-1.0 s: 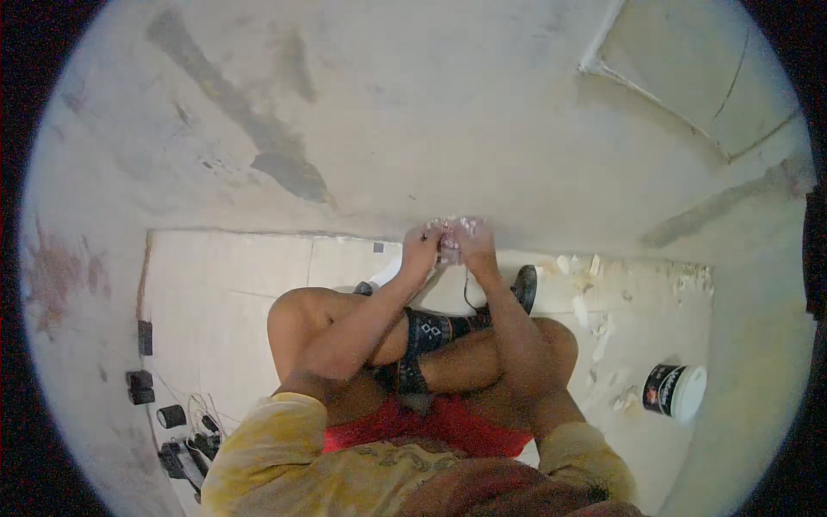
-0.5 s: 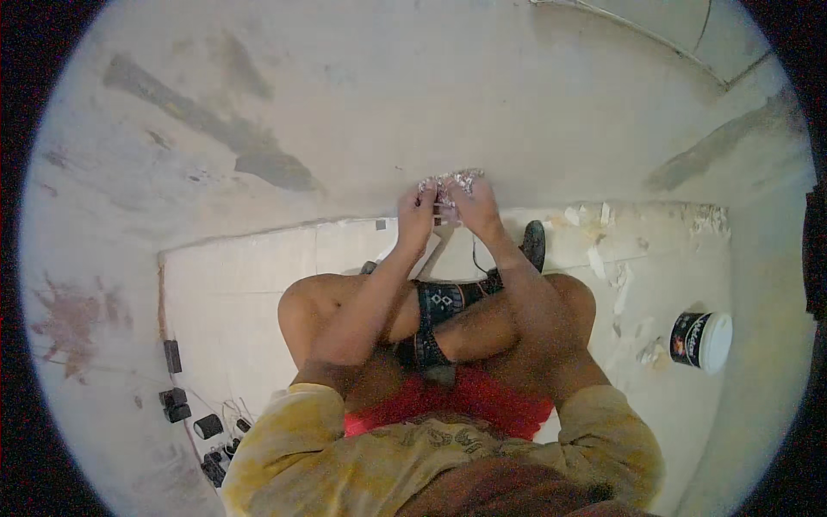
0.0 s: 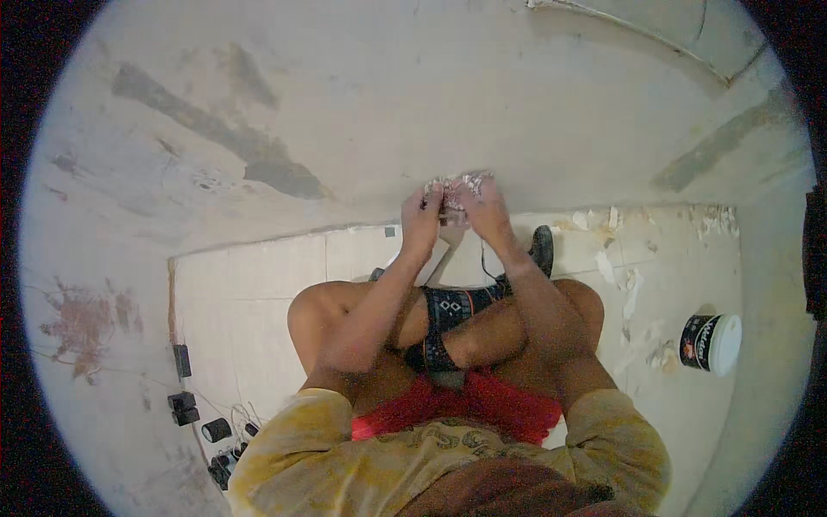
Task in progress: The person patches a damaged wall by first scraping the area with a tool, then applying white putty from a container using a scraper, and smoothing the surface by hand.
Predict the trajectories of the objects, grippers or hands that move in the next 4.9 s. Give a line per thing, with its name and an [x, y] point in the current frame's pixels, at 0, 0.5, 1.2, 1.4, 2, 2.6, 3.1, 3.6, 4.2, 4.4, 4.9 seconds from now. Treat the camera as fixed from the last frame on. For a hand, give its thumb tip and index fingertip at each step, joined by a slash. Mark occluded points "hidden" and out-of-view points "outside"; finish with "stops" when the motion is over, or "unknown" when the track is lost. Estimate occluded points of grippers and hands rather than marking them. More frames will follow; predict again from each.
right hand: [459, 182]/[462, 185] [455, 193]/[463, 197] [458, 183]/[460, 190] [451, 195]/[455, 199] [458, 191]/[461, 194] [455, 193]/[460, 196] [457, 188]/[457, 193] [453, 189]/[462, 185] [474, 182]/[480, 175] [466, 192]/[473, 185] [462, 185]/[466, 184]

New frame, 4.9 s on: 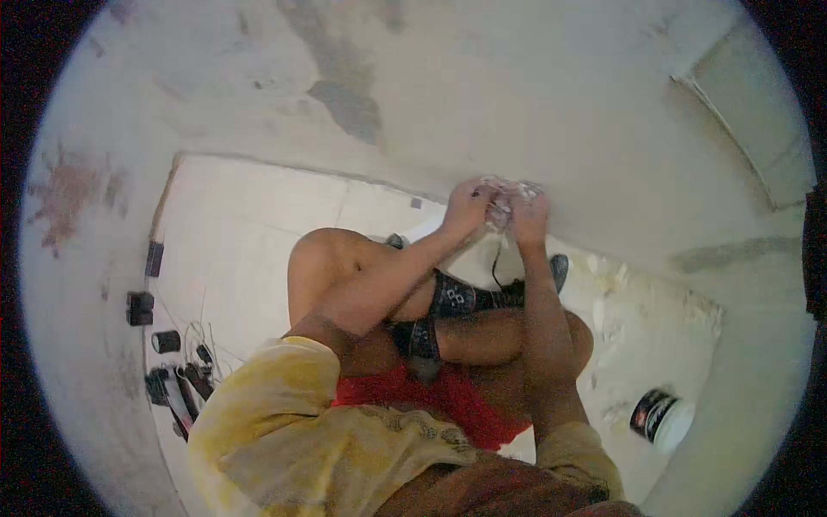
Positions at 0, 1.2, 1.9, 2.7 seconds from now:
left hand: [491, 192]/[495, 199] [499, 187]/[503, 201] [496, 191]/[499, 200] [311, 272]/[337, 269]

